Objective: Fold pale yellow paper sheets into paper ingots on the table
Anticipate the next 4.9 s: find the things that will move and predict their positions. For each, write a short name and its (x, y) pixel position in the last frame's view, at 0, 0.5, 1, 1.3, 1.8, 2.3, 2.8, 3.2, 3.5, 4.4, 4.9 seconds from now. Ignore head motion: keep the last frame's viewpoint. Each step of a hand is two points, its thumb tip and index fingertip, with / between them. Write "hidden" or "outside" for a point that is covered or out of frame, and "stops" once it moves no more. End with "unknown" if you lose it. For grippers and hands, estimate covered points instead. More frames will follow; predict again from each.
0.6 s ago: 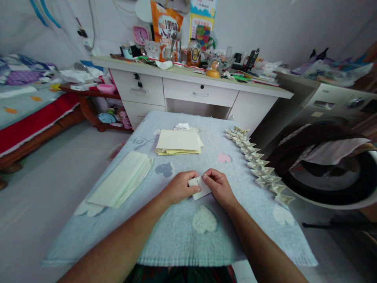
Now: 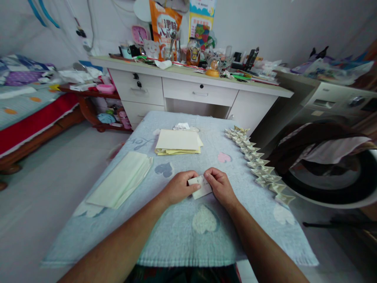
left hand: (199, 187)/(199, 186) (196, 182)/(198, 170) (197, 178)/(196, 180) (200, 177)/(196, 185) (200, 180)/(197, 185) (198, 181)/(202, 180) (198, 182)/(201, 184) (199, 183)/(201, 186) (201, 186)/(200, 188) (183, 185)/(196, 182) (192, 192)/(197, 188)
right hand: (204, 173)/(206, 181) (208, 171)/(206, 172) (204, 174)/(206, 180) (199, 178)/(203, 182) (199, 178)/(202, 183) (200, 179)/(202, 187) (199, 181)/(202, 191) (199, 183)/(203, 193) (199, 184)/(204, 194) (205, 184)/(205, 186) (203, 194)/(196, 187)

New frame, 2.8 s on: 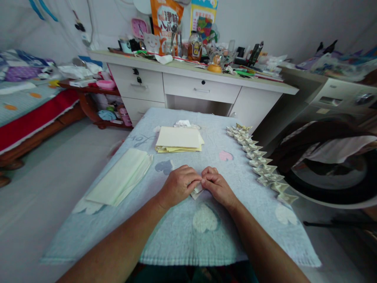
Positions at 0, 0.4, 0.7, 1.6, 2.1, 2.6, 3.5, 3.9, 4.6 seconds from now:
left hand: (199, 180)/(202, 183) (200, 182)/(201, 185) (202, 184)/(201, 187) (184, 183)/(197, 181) (192, 190)/(198, 186) (194, 185)/(197, 185) (187, 183)/(190, 184) (188, 182)/(188, 185) (190, 181)/(189, 182)
right hand: (200, 180)/(203, 190) (200, 181)/(204, 191) (200, 183)/(205, 193) (206, 183)/(206, 184) (204, 192)/(197, 186) (205, 184)/(201, 182) (203, 183)/(198, 183) (199, 185)/(198, 182) (201, 179)/(202, 182)

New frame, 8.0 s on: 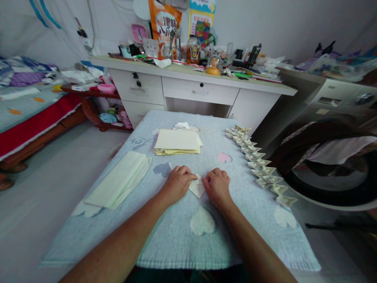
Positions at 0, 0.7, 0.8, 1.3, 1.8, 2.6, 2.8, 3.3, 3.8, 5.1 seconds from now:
small folded pale yellow paper: (197, 186) (198, 186) (198, 186) (197, 185) (196, 185) (198, 186) (198, 186) (197, 185) (198, 180) (197, 174)
left hand: (190, 181)/(199, 179) (193, 183)/(198, 178) (193, 183)/(198, 178) (191, 183)/(198, 178) (186, 178)/(194, 173) (191, 184)/(199, 179) (192, 184)/(199, 179) (192, 184)/(194, 174) (195, 178)/(192, 179) (197, 177)/(197, 173)
right hand: (204, 179)/(206, 182) (213, 175)/(212, 176) (211, 175)/(210, 174) (196, 180)/(203, 176) (196, 181)/(203, 174) (208, 181)/(212, 165) (212, 180)/(214, 166) (202, 184)/(206, 179) (201, 182)/(205, 175) (197, 182)/(193, 175)

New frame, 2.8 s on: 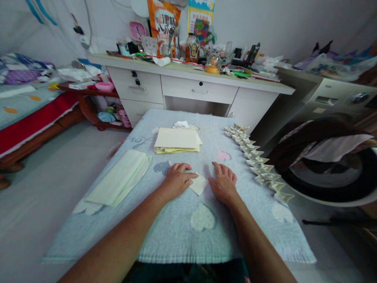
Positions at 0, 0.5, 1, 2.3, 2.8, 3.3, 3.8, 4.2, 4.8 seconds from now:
small folded pale yellow paper: (198, 184) (197, 183) (197, 178) (197, 172) (193, 171) (193, 172) (196, 176) stops
left hand: (191, 182)/(198, 177) (192, 182)/(194, 172) (195, 176)/(192, 177) (197, 175)/(197, 171) (195, 173)/(195, 169) (194, 172)/(192, 169) (192, 177)/(194, 175) (187, 182)/(194, 182) (188, 183)/(188, 185)
right hand: (211, 177)/(213, 164) (201, 182)/(205, 177) (201, 180)/(204, 172) (197, 180)/(193, 173) (202, 177)/(201, 181) (199, 180)/(203, 184) (203, 179)/(200, 177) (202, 182)/(198, 181) (201, 184)/(200, 184)

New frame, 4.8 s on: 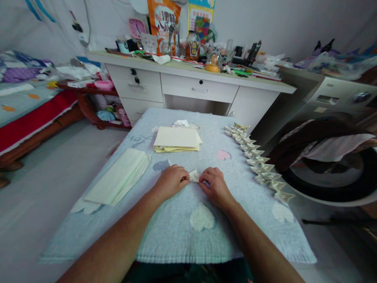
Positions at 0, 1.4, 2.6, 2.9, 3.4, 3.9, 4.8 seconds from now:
left hand: (188, 182)/(187, 184) (194, 182)/(191, 180) (189, 176)/(184, 178) (189, 176)/(184, 178) (188, 171)/(191, 170) (194, 177)/(199, 177) (191, 177)/(198, 174)
right hand: (200, 184)/(199, 183) (202, 180)/(203, 181) (200, 178)/(203, 181) (200, 177)/(203, 181) (200, 178)/(203, 181) (201, 177)/(204, 181) (199, 176)/(204, 169)

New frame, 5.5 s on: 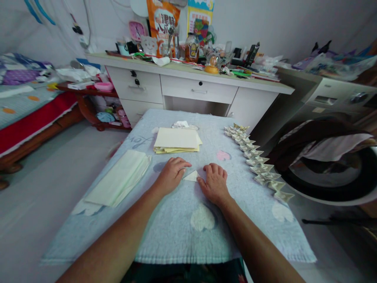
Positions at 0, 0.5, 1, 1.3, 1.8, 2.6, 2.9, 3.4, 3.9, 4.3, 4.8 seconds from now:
left hand: (186, 170)/(193, 167) (195, 180)/(201, 179) (196, 181)/(200, 179) (196, 181)/(199, 179) (194, 181)/(198, 171) (195, 181)/(195, 177) (197, 179)/(193, 180) (196, 179)/(193, 178) (195, 179)/(196, 174) stops
right hand: (199, 177)/(204, 170) (200, 177)/(206, 169) (206, 177)/(206, 170) (205, 179)/(206, 171) (204, 183)/(205, 180) (203, 182)/(203, 181) (203, 180)/(203, 181) (203, 179)/(204, 181) (204, 179)/(204, 179) (199, 179)/(204, 179) (208, 178)/(207, 178)

